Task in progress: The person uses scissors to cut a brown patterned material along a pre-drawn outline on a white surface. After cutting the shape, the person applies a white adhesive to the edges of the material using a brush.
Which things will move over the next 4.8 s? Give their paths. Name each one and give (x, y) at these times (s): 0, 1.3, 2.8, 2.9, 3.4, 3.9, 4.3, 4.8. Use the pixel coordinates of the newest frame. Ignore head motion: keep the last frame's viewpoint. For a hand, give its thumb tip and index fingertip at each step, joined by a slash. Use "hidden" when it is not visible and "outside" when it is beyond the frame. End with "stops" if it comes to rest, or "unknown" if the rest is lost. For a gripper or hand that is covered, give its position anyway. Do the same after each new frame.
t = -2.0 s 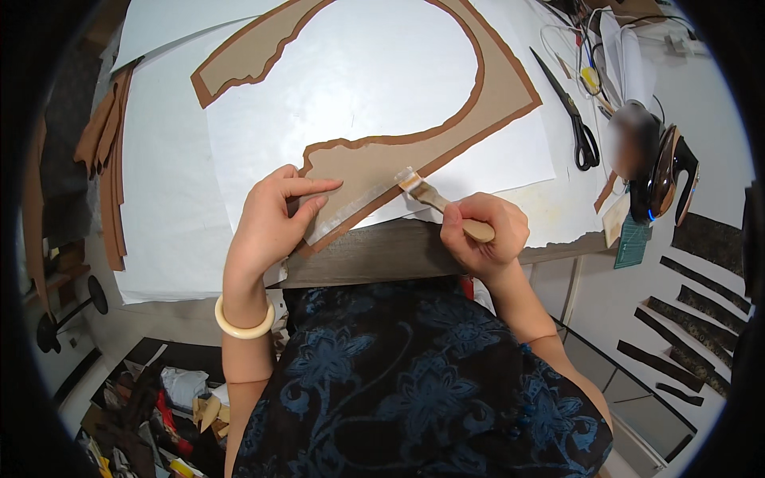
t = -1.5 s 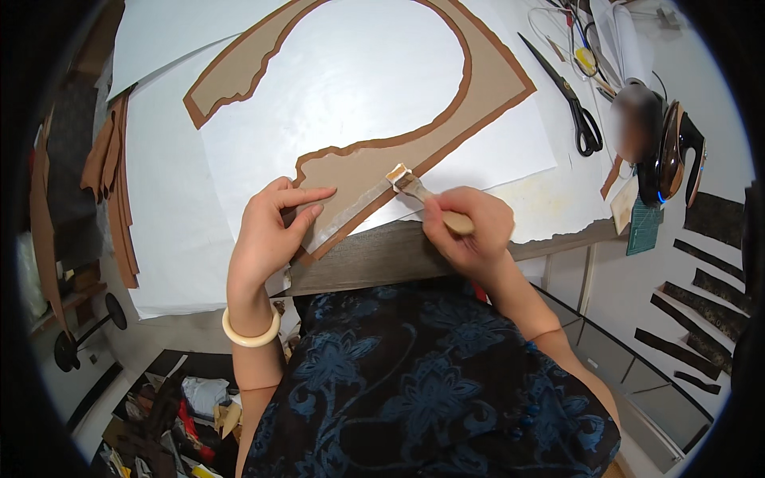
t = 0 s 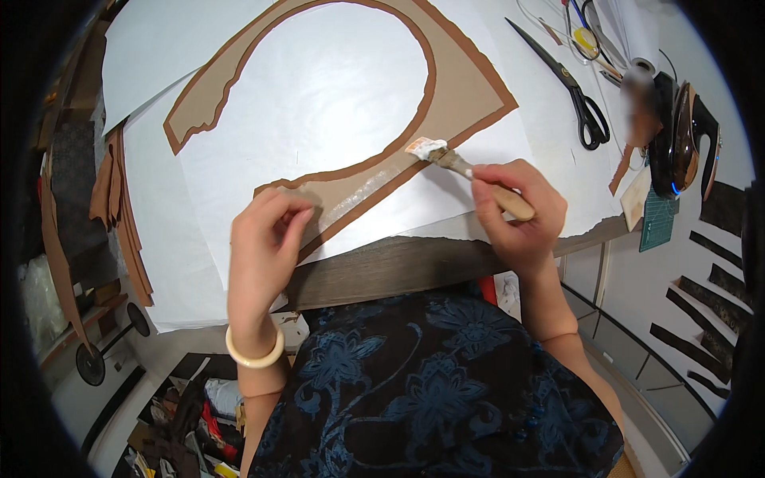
wooden-handled glue brush: (473, 174) (483, 174) hidden hidden hidden (524, 33) (492, 160) (480, 167)
left hand: (304, 213)/(300, 209) (336, 180)/(306, 199) (336, 187)/(307, 205) (335, 191)/(305, 209) (335, 191)/(304, 209) (329, 192)/(299, 209) (357, 147)/(372, 117) (416, 122)/(437, 94)

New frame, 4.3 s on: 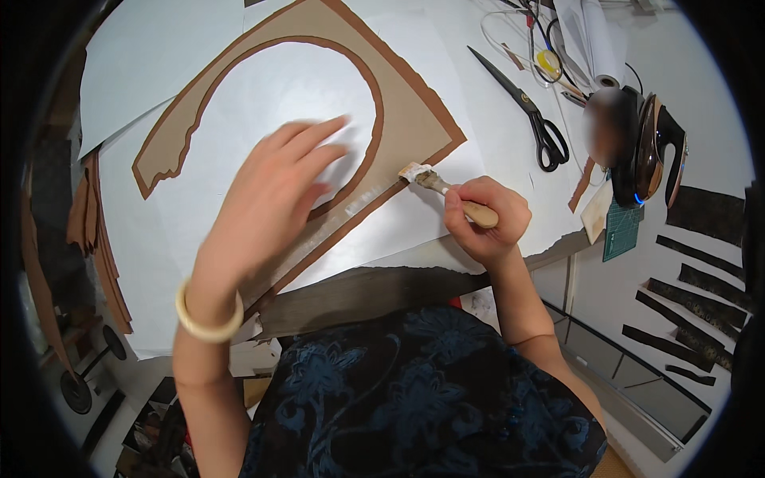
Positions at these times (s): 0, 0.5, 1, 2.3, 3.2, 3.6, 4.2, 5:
wooden-handled glue brush: (449, 194) (438, 200) (463, 194) (485, 151) (465, 164) (439, 183) (406, 214) (380, 271)
U-shaped tan fabric piece with brown edges: (412, 124) (412, 124) (412, 124) (412, 124) (412, 124) (419, 124) (421, 124) (428, 121)
left hand: (323, 184)/(336, 155) (379, 155)/(399, 127) (386, 158)/(397, 129) (387, 159)/(396, 129) (384, 160)/(397, 129) (373, 161)/(399, 127) (377, 157)/(399, 123) (388, 147)/(406, 114)
right hand: (444, 193)/(455, 195) (435, 201)/(447, 205) (452, 185)/(466, 192) (481, 145)/(494, 160) (464, 158)/(479, 171) (441, 179)/(453, 191) (405, 213)/(419, 225) (369, 259)/(383, 272)

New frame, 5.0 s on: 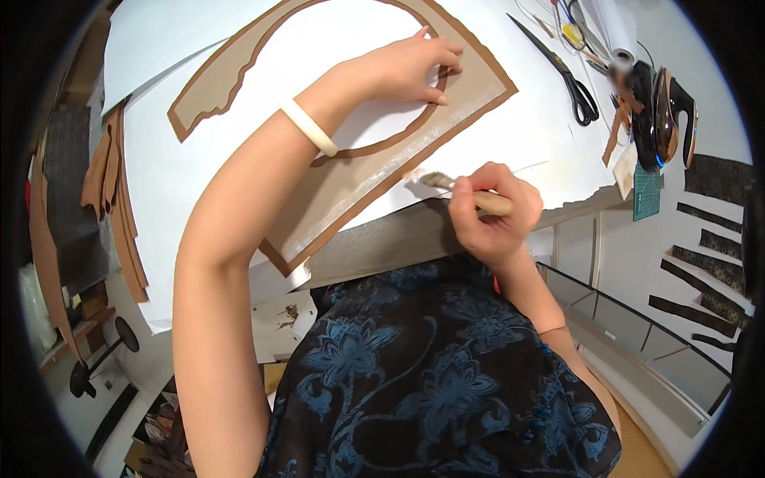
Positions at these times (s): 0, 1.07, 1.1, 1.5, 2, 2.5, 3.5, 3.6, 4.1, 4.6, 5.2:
wooden-handled glue brush: (459, 190) (372, 254) (367, 256) (340, 277) (315, 272) (331, 284) (414, 196) (468, 160) outside outside outside
U-shaped tan fabric piece with brown edges: (473, 79) (470, 78) (472, 78) (471, 76) (473, 71) (473, 71) (473, 71) (473, 71) (473, 71) (473, 73) (489, 81)
left hand: (444, 93)/(460, 65) (326, 180)/(299, 176) (326, 179)/(299, 175) (327, 177)/(302, 173) (330, 176)/(305, 174) (328, 177)/(303, 174) (320, 186)/(300, 183) (318, 188)/(296, 184) (303, 183)/(290, 174) (299, 171)/(288, 173) (311, 190)/(308, 182)
right hand: (447, 177)/(462, 191) (354, 253)/(373, 261) (351, 257)/(371, 265) (324, 279)/(344, 287) (306, 278)/(319, 286) (311, 285)/(329, 291) (413, 198)/(431, 208) (463, 150)/(475, 162) outside outside (630, 92)/(628, 88)

